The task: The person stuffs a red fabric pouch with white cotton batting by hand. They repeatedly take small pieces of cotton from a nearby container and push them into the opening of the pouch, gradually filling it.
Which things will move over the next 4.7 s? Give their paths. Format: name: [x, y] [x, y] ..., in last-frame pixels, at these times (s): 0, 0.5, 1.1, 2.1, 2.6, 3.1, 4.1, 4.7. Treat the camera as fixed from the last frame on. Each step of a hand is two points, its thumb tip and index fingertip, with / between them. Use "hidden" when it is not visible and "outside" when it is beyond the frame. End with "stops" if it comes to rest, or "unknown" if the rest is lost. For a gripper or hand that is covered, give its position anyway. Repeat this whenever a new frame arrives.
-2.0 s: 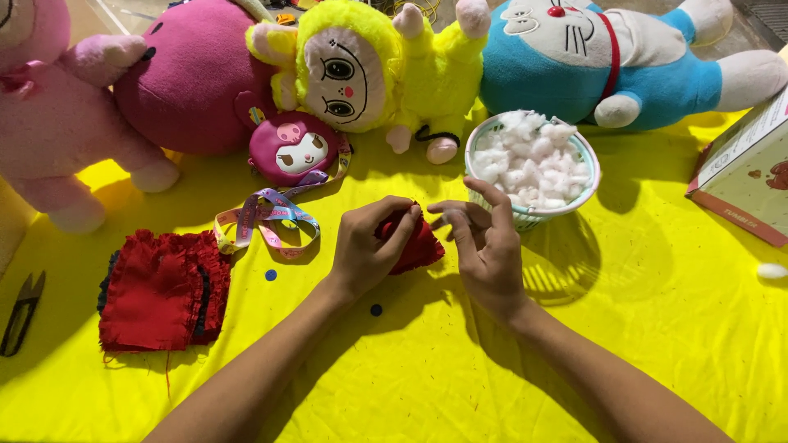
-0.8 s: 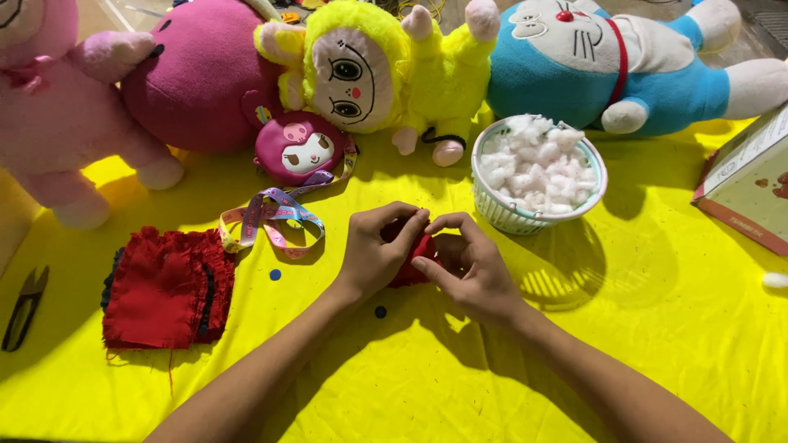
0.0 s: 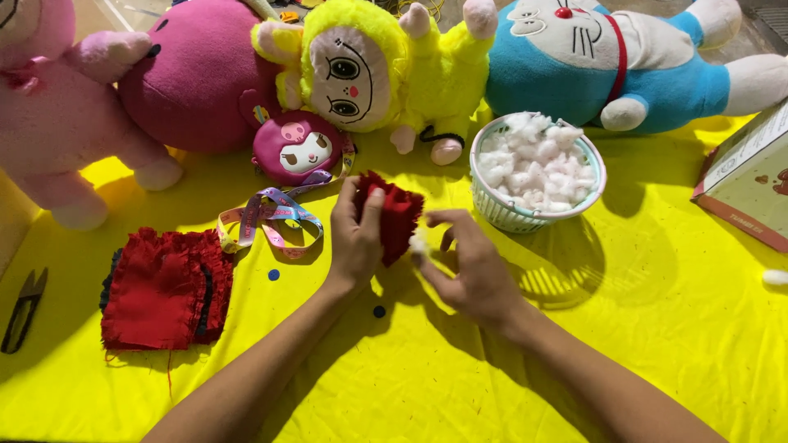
red fabric pouch: [393, 217] [409, 245] [419, 248] [416, 235] [419, 243] [426, 232] [418, 243] [422, 247]
white cotton wad: [419, 244] [426, 221] [437, 219] [456, 245] hidden hidden hidden hidden
left hand: [379, 187]/[387, 188] [425, 220]/[419, 201] [432, 228]/[435, 217] [420, 206]/[425, 206] [416, 219]/[434, 192] [451, 268]/[444, 182] [425, 213]/[428, 229] [430, 218]/[434, 224]
right hand: [414, 256]/[428, 217] [439, 234]/[436, 229] [446, 229]/[443, 224] [430, 242]/[442, 220] [447, 228]/[445, 214] [464, 227]/[448, 212] [438, 252]/[421, 237] [439, 252]/[436, 240]

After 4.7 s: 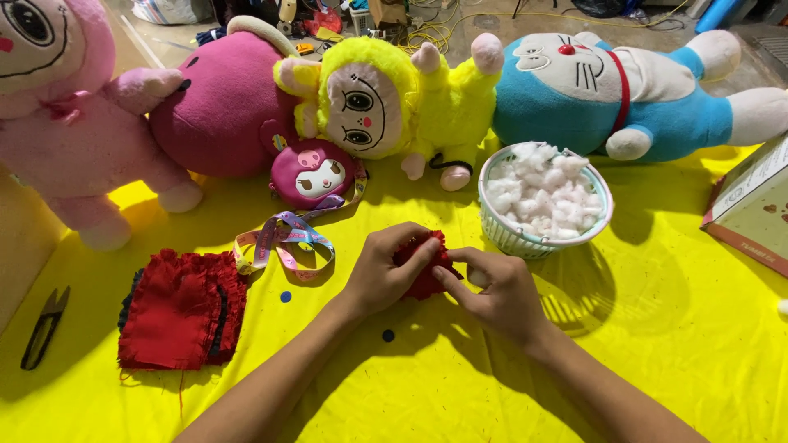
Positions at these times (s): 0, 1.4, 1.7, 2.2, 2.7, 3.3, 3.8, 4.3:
red fabric pouch: [427, 267] [427, 295] [425, 292] [426, 297] [428, 292] stops
left hand: [435, 239]/[439, 244] [432, 256]/[443, 258] [429, 252]/[437, 254] [428, 249]/[438, 250] [429, 245]/[442, 250] stops
right hand: [444, 272]/[440, 260] [450, 256]/[459, 221] [447, 260]/[445, 253] [444, 255]/[437, 275] [444, 259]/[451, 241] [440, 264]/[436, 259] [439, 272]/[434, 283] [453, 271]/[438, 260]

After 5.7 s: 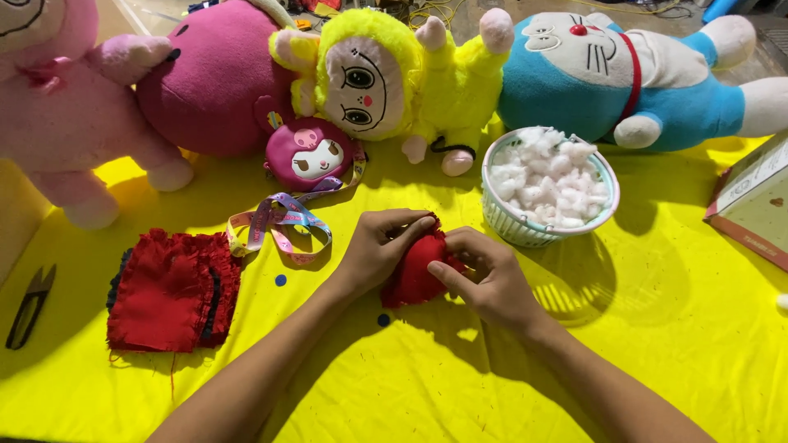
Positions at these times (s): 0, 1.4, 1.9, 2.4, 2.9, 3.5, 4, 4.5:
red fabric pouch: [417, 267] [431, 256] [430, 261] [435, 257] [432, 258] stops
white cotton tuft: hidden hidden hidden [512, 207] [451, 223] [447, 230] [439, 234] [434, 226]
left hand: [426, 221]/[440, 220] [439, 227]/[437, 231] [446, 239]/[442, 235] [450, 250]/[451, 207] [437, 237]/[450, 208] [438, 235]/[441, 227] [439, 229]/[444, 223] [422, 214]/[431, 211]
right hand: [433, 267]/[432, 255] [499, 226]/[510, 213] [480, 207]/[503, 200] [503, 196]/[502, 191] [448, 247]/[458, 201] [444, 243]/[448, 231] [443, 248]/[447, 231] [444, 252]/[450, 235]

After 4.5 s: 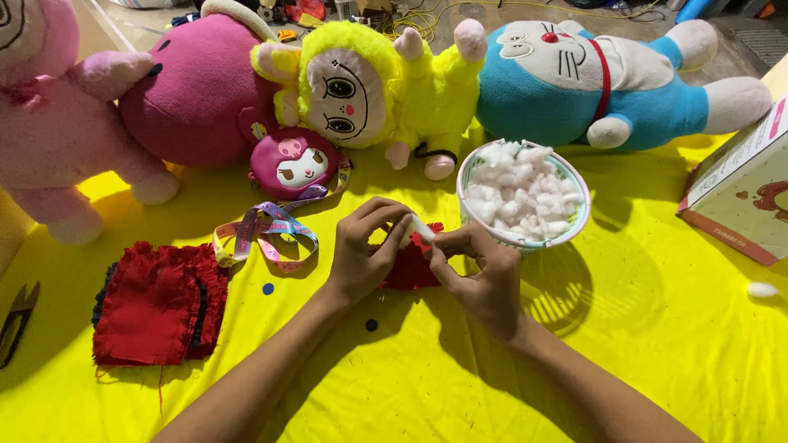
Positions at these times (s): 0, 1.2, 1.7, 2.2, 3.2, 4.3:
red fabric pouch: [412, 261] [412, 261] [412, 261] [414, 265] [419, 255] [431, 262]
white cotton tuft: [420, 229] [436, 248] [418, 239] [413, 238] hidden hidden
left hand: [408, 217]/[416, 215] [391, 208]/[396, 207] [409, 234]/[414, 210] [405, 258]/[429, 219] [436, 274]/[443, 219] [441, 282]/[452, 204]
right hand: [431, 254]/[436, 237] [436, 248]/[436, 239] [426, 255]/[422, 225] [419, 262]/[417, 231] [488, 211]/[499, 162] [488, 221]/[474, 197]

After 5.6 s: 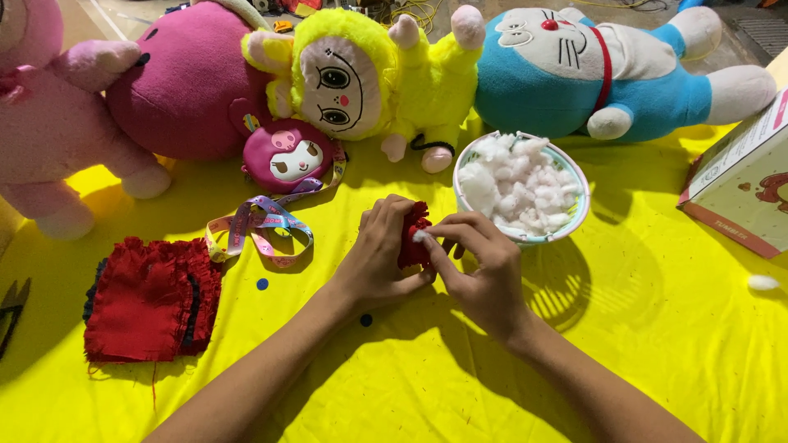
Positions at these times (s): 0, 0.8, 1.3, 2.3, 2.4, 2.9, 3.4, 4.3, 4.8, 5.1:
red fabric pouch: [414, 239] [413, 242] [411, 248] [398, 246] [396, 241] [407, 248] [406, 243] [407, 246] [408, 236] [407, 239]
left hand: [430, 271]/[422, 207] [410, 225]/[427, 214] [414, 223]/[415, 230] [401, 209]/[407, 223] [403, 212]/[407, 218] [406, 220]/[407, 227] [417, 228]/[413, 238] [410, 225]/[411, 241] [404, 226]/[409, 231] [413, 231]/[414, 232]
right hand: [428, 241]/[427, 229] [425, 248]/[419, 235] [426, 251]/[414, 249] [400, 265]/[398, 244] [408, 256]/[405, 234] [404, 262]/[414, 233] [416, 262]/[409, 242] [417, 258]/[408, 239] [415, 260]/[421, 224] [419, 258]/[410, 232]

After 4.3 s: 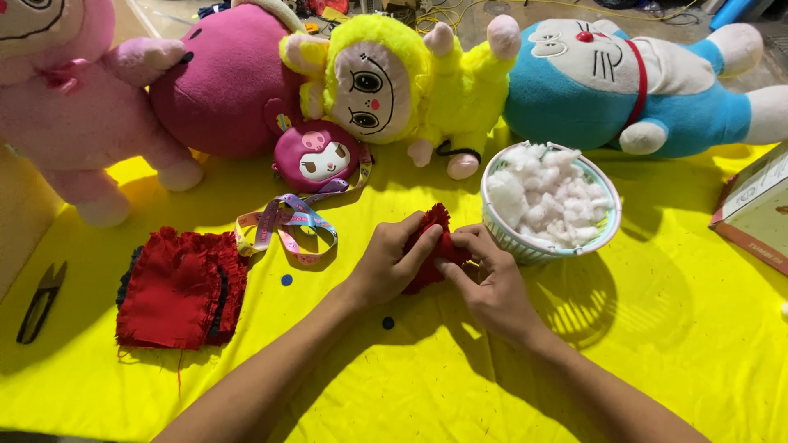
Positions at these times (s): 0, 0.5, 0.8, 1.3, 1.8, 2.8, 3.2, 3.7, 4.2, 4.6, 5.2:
red fabric pouch: [432, 250] [434, 240] [433, 243] [434, 244] [429, 244] [434, 235] [430, 247] [435, 242] [432, 244] [433, 248] [442, 267]
left hand: [437, 229]/[436, 245] [432, 230]/[436, 236] [441, 235]/[441, 236] [436, 236]/[436, 236] [434, 245]/[437, 237] [453, 245]/[447, 217] [455, 260]/[450, 216] [435, 266]/[444, 201] [446, 257]/[434, 218] [446, 259]/[436, 221] [472, 295]/[444, 244]
right hand: [441, 263]/[433, 243] [439, 264]/[447, 229] [444, 262]/[435, 236] [439, 263]/[445, 228] [441, 266]/[433, 235] [446, 261]/[441, 240] [442, 265]/[444, 247] [445, 260]/[447, 244] [447, 254]/[448, 250] [452, 253]/[454, 245] [474, 222]/[491, 202]

